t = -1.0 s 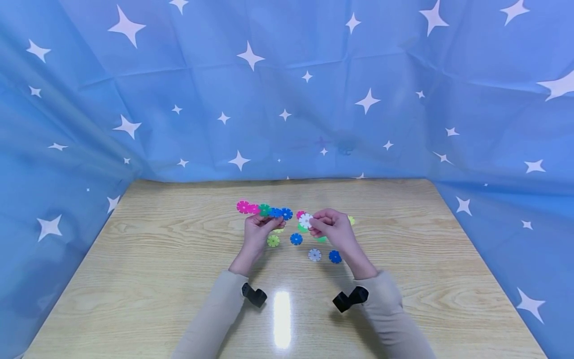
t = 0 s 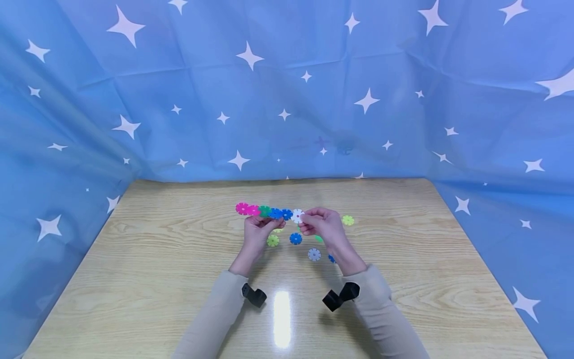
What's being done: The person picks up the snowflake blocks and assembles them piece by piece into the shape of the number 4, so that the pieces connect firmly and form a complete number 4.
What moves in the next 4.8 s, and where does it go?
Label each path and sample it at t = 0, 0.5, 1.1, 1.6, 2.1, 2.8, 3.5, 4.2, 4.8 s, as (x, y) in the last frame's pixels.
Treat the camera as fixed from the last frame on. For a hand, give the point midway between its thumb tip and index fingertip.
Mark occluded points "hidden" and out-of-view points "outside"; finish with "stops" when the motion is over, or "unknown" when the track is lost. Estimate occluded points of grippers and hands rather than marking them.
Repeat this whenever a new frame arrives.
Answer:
right hand: (309, 216) (308, 217) (306, 220) (303, 217) (332, 216) (358, 217) (353, 219) (360, 224) (358, 222)

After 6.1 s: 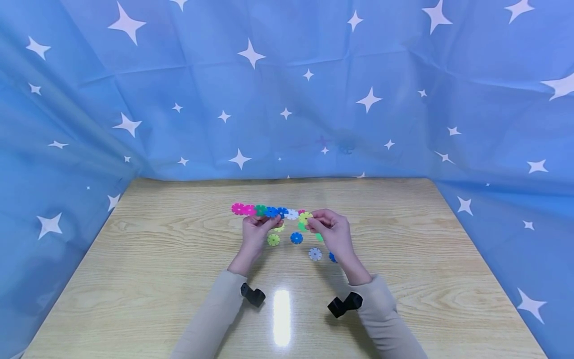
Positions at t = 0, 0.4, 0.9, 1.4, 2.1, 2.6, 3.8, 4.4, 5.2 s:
multicolored snowflake block assembly: (260, 210) (261, 210) (261, 210) (262, 215) (262, 209) (265, 201) (290, 184) (288, 176) (280, 175)
white snowflake block: (292, 214) (293, 215) (293, 214) (293, 218) (292, 216) (290, 220) (293, 214) (286, 207) (271, 204)
yellow snowflake block: (306, 218) (307, 216) (305, 215) (303, 216) (302, 217) (297, 226) (293, 223) (286, 217) (269, 212)
left hand: (286, 217) (287, 218) (287, 218) (289, 220) (287, 217) (285, 217) (293, 213) (291, 217) (274, 214)
right hand: (316, 218) (316, 217) (316, 217) (312, 218) (310, 221) (305, 231) (298, 229) (300, 226) (344, 230)

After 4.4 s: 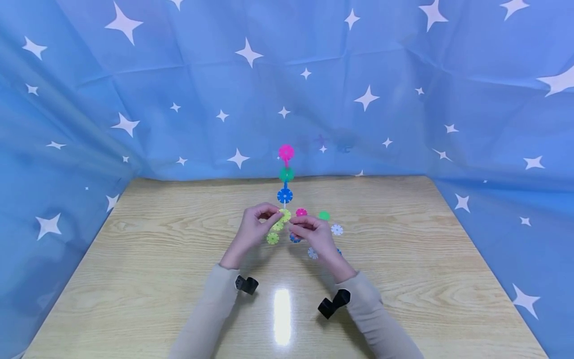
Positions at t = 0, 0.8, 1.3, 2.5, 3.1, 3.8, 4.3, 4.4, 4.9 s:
multicolored snowflake block assembly: (286, 175) (278, 174) (272, 171) (289, 178) (291, 179) stops
white snowflake block: (284, 205) (269, 203) (265, 200) (278, 205) stops
yellow snowflake block: (284, 215) (268, 211) (263, 209) (274, 214) stops
white snowflake block: (337, 229) (336, 228) (336, 231) (288, 212) (285, 212) stops
left hand: (289, 215) (272, 213) (269, 211) (280, 216) stops
right hand: (299, 224) (343, 228) (345, 229) (298, 209) (295, 208) stops

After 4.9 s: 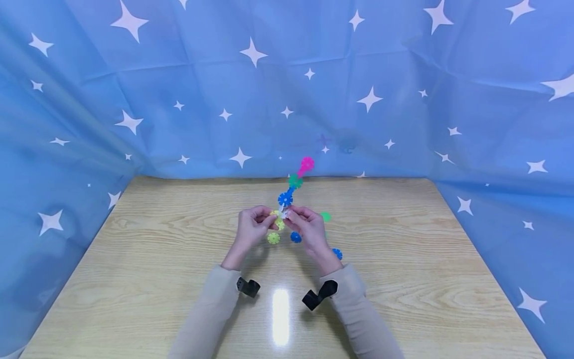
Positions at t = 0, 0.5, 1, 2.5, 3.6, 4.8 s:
yellow snowflake block: (277, 214) (275, 209) (267, 207) stops
blue snowflake block: (337, 254) (337, 254) (337, 254) (324, 238) (296, 214) (292, 208)
left hand: (284, 217) (281, 213) stops
right hand: (296, 211) (304, 208) (330, 235) (335, 237) (307, 213) (305, 211)

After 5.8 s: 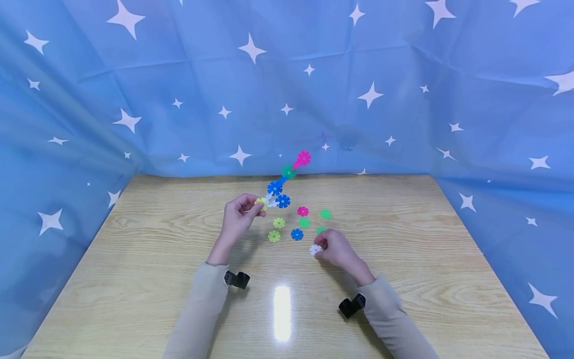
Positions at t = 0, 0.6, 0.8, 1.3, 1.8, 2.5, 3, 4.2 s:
white snowflake block: (316, 249) (314, 243) (310, 225) (303, 207) (303, 205) (302, 199) (302, 200) (293, 196)
right hand: (323, 252) (323, 239) (320, 221) (315, 201) (312, 200) (311, 196) (310, 198) (330, 232)

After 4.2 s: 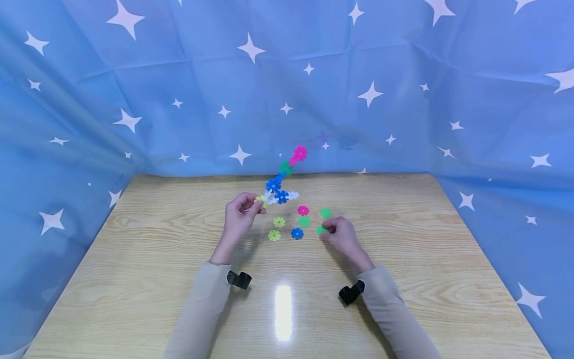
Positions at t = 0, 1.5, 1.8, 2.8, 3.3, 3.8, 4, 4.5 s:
multicolored snowflake block assembly: (286, 170) (292, 172) (292, 171) (288, 173) (284, 173) (270, 166) (266, 165) (264, 165)
white snowflake block: (268, 194) (273, 196) (272, 195) (265, 195) (261, 195) (248, 189) (243, 188) (241, 188)
yellow snowflake block: (261, 199) (265, 201) (262, 199) (254, 200) (252, 201) (238, 196) (234, 195) (232, 195)
white snowflake block: (272, 199) (277, 202) (274, 201) (266, 201) (264, 201) (249, 196) (245, 195) (244, 195)
blue snowflake block: (282, 196) (286, 199) (284, 199) (276, 198) (275, 198) (261, 192) (256, 190) (254, 190)
white snowflake block: (292, 195) (298, 199) (296, 199) (288, 200) (286, 201) (272, 194) (268, 193) (266, 191)
green snowflake block: (322, 230) (309, 197) (307, 198) (300, 200) (296, 201) (283, 193) (279, 191) (277, 191)
left hand: (269, 202) (273, 204) (273, 201) (283, 203) (282, 202) (267, 196) (263, 194) (261, 194)
right hand: (330, 232) (321, 196) (319, 198) (310, 203) (307, 204) (330, 201) (333, 209) (333, 215)

